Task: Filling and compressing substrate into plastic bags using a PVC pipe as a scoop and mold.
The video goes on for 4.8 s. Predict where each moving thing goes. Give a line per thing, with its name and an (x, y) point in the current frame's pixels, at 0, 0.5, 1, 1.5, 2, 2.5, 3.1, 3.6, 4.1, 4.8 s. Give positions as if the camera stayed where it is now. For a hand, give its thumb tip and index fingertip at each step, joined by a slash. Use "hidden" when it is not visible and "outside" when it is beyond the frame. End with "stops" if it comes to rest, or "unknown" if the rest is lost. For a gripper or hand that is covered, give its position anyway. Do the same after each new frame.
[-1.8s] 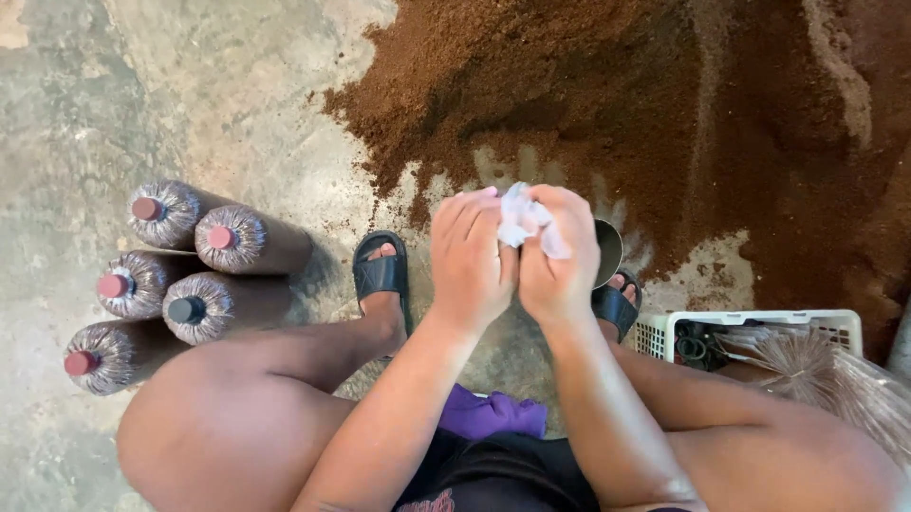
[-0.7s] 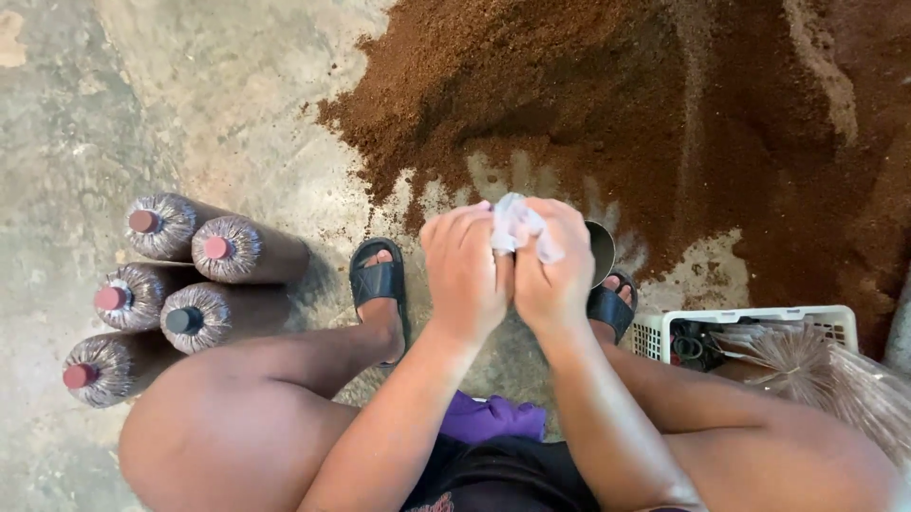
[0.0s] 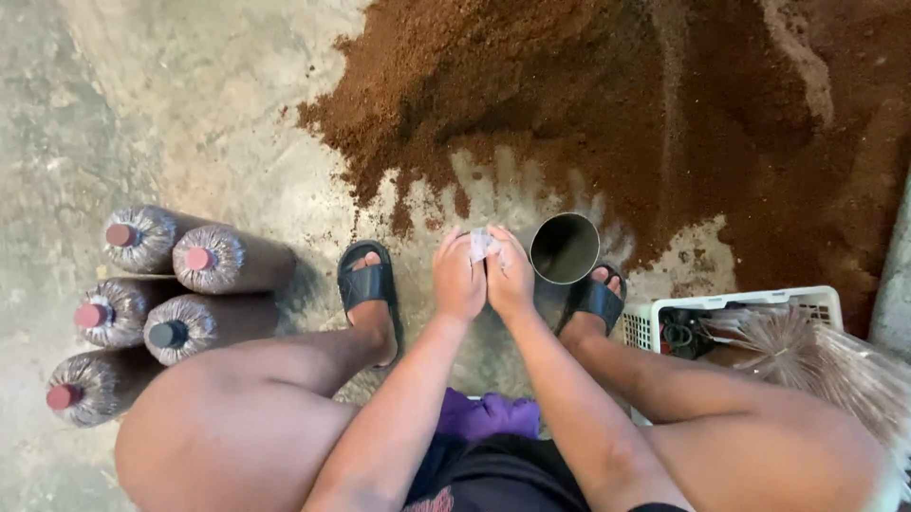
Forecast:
clear plastic bag of brown substrate: (483, 256) (483, 251) (470, 267) (464, 272) (464, 274) (473, 275) (475, 270) (465, 272) (469, 270) (465, 250)
left hand: (482, 252)/(487, 248) (478, 236)/(481, 243) (461, 266)/(459, 255) (456, 290)/(445, 257) (429, 292)/(443, 266) (463, 282)/(470, 286) (483, 281)/(487, 278) (486, 295)/(489, 298) (436, 223)/(447, 240) (423, 212)/(442, 227)
right hand: (491, 251)/(486, 238) (496, 243)/(489, 237) (474, 268)/(476, 252) (456, 304)/(487, 238) (454, 309)/(487, 241) (460, 311)/(484, 243) (471, 301)/(477, 254) (471, 278)/(475, 242) (468, 266)/(463, 253) (466, 248)/(457, 234)

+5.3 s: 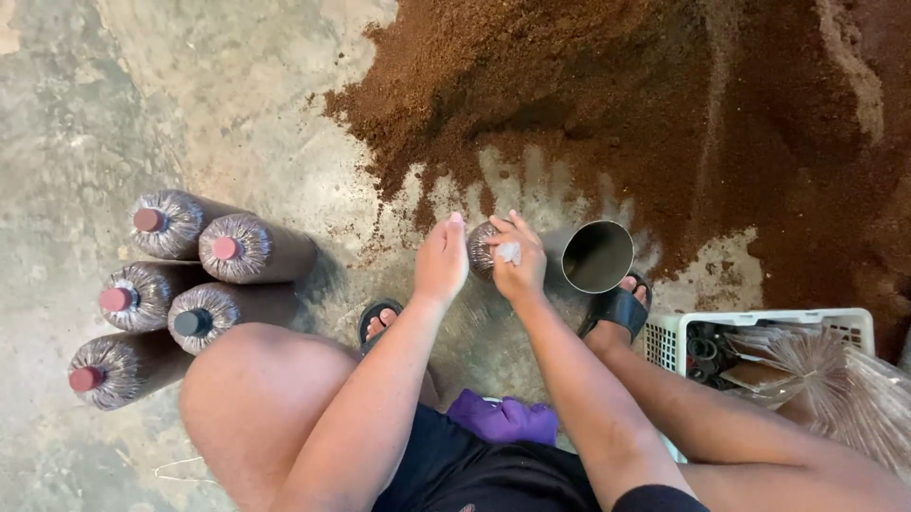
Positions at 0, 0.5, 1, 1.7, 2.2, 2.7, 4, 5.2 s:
clear plastic bag of brown substrate: (487, 250) (531, 241) (488, 258) (525, 245) (487, 259) (496, 263) (485, 258) (484, 258)
left hand: (457, 218)/(469, 236) (440, 205)/(459, 219) (465, 219)/(471, 234) (440, 201)/(457, 209) (477, 238)/(454, 250) (471, 227)/(470, 236) (489, 272)/(494, 280) (475, 277)/(492, 264)
right hand: (490, 246)/(487, 246) (574, 231)/(566, 240) (488, 260)/(486, 259) (556, 240)/(553, 252) (487, 257)/(485, 258) (478, 298)/(527, 241) (488, 289)/(490, 228) (477, 271)/(476, 238)

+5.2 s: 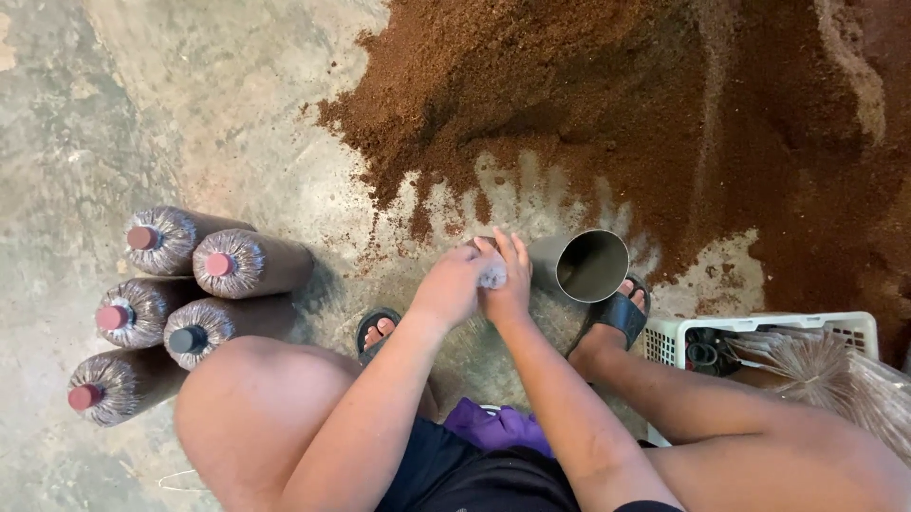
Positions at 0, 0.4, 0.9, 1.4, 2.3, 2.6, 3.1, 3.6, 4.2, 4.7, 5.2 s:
clear plastic bag of brown substrate: (481, 262) (481, 262) (482, 266) (489, 240) (482, 251) (488, 238) (477, 258) (481, 259) (492, 269) stops
left hand: (472, 281)/(489, 267) (486, 280)/(488, 285) (493, 280)/(497, 281) (425, 203)/(442, 210) (431, 205)/(448, 208) (423, 204)/(444, 209) (443, 229)/(457, 231) (464, 217)/(477, 238) (500, 268)/(477, 241) (473, 281)/(488, 265) (459, 279)/(476, 248)
right hand: (475, 274)/(473, 241) (483, 268)/(477, 237) (477, 263)/(470, 242) (528, 226)/(519, 214) (482, 245)/(476, 243) (512, 225)/(507, 212) (478, 257)/(471, 249) (464, 283)/(480, 243) (481, 303)/(516, 242) (482, 303)/(514, 237) (481, 304)/(507, 234)

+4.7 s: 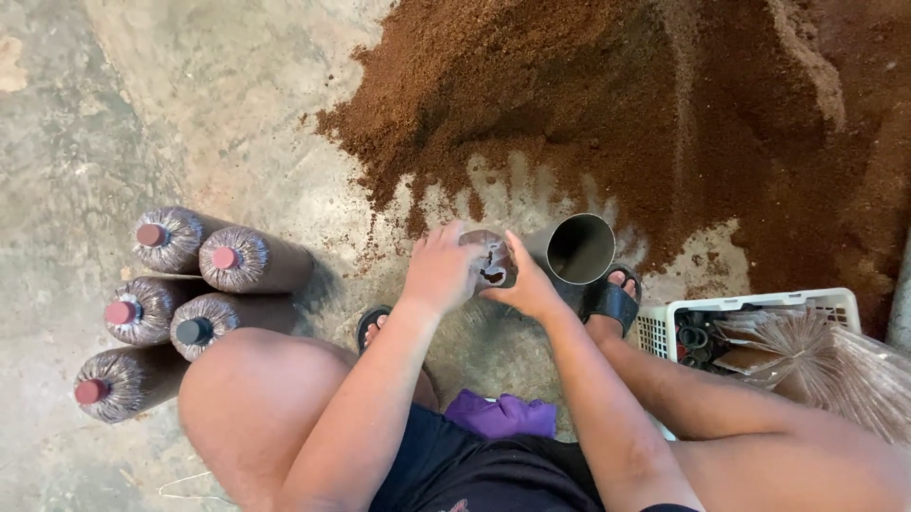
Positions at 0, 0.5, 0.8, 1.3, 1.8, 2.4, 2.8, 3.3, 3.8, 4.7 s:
clear plastic bag of brown substrate: (487, 262) (483, 263) (483, 261) (470, 257) (475, 258) (468, 259) (478, 252) (485, 219) (478, 251) (476, 248)
left hand: (469, 272)/(483, 257) (455, 269)/(471, 239) (484, 273)/(486, 257) (488, 277)/(491, 277) (489, 253)/(487, 260) (489, 277)/(488, 285) (449, 213)/(452, 219) (423, 204)/(440, 213) (436, 205)/(450, 218) (439, 216)/(450, 220)
right hand: (478, 294)/(507, 231) (477, 295)/(501, 228) (484, 291)/(490, 225) (474, 260)/(470, 231) (474, 259)/(467, 235) (462, 256)/(467, 229) (482, 242)/(473, 230) (495, 198)/(484, 192) (481, 244)/(473, 235) (476, 248)/(471, 241)

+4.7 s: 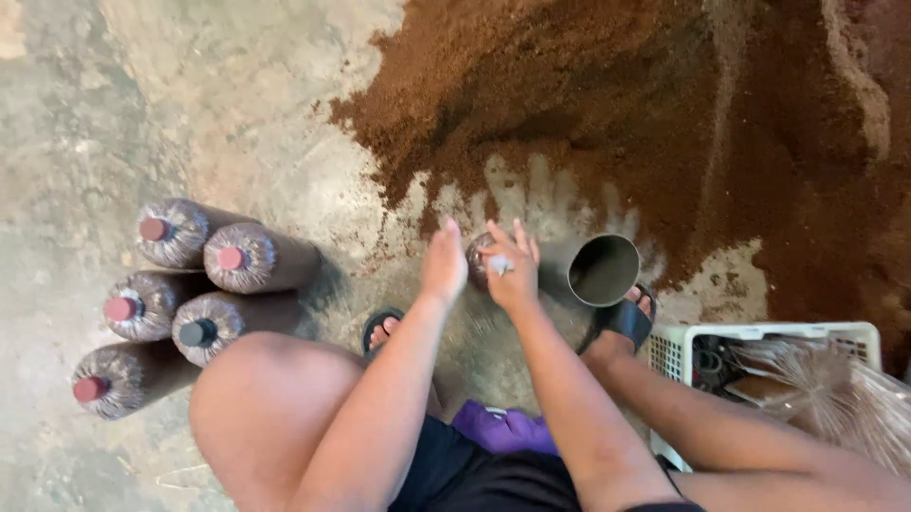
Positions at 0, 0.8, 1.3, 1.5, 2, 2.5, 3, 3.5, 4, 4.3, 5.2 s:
clear plastic bag of brown substrate: (485, 259) (494, 260) (496, 266) (497, 266) (503, 266) (501, 265) (458, 262) (452, 246) (449, 261) stops
gray PVC pipe: (594, 270) (594, 270) (594, 270) (594, 270) (594, 270) (594, 270) (594, 270) (594, 270) (600, 279) (588, 256) (573, 218)
left hand: (449, 227)/(459, 230) (510, 261)/(479, 241) (482, 256)/(476, 240) (462, 236)/(458, 219) (466, 267)/(482, 237) (474, 276)/(480, 232) (428, 279)/(431, 231) (482, 263)/(459, 245) (577, 320)/(542, 243) (602, 280)/(532, 210) (564, 251)/(533, 230)
right hand: (486, 259)/(481, 251) (501, 275)/(509, 245) (523, 277)/(524, 281) (542, 290)/(546, 298) (529, 270)/(544, 247) (520, 286)/(530, 234) (482, 285)/(483, 226) (534, 259)/(583, 205) (568, 279)/(624, 199) (563, 257)/(635, 177) (544, 222)/(600, 222)

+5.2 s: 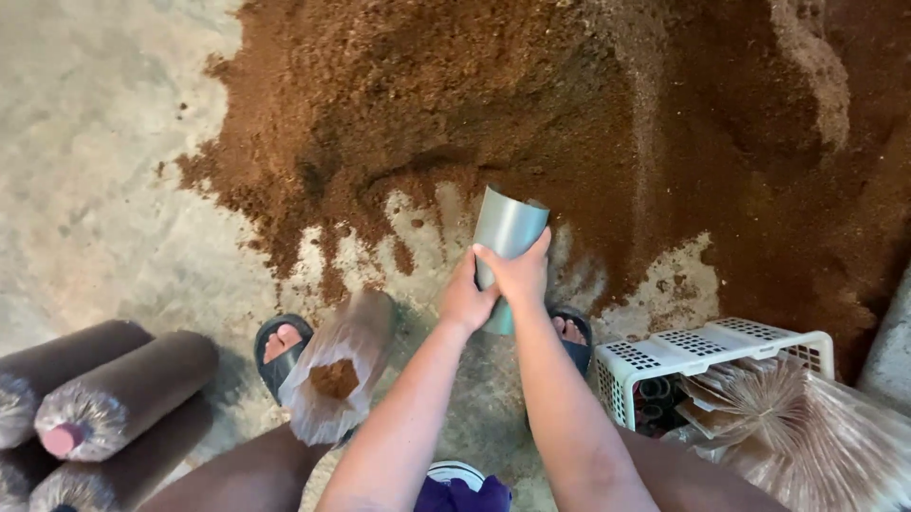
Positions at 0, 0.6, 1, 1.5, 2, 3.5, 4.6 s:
clear plastic bag of brown substrate: (342, 367) (342, 367) (342, 367) (342, 367) (325, 345) (351, 306) (374, 282)
gray PVC pipe: (505, 256) (521, 241) (541, 281) (456, 399) outside outside outside
left hand: (504, 281)/(471, 250) (522, 270)/(482, 234) (523, 294)/(489, 253) (347, 306)/(349, 299) (317, 363)/(316, 321) (332, 361)/(310, 284) (332, 327)/(336, 309)
right hand: (480, 243)/(548, 229) (495, 220)/(555, 204) (498, 233)/(569, 199) (442, 294)/(493, 206) (429, 368)/(438, 238) (398, 400)/(308, 322) (409, 422)/(312, 339)

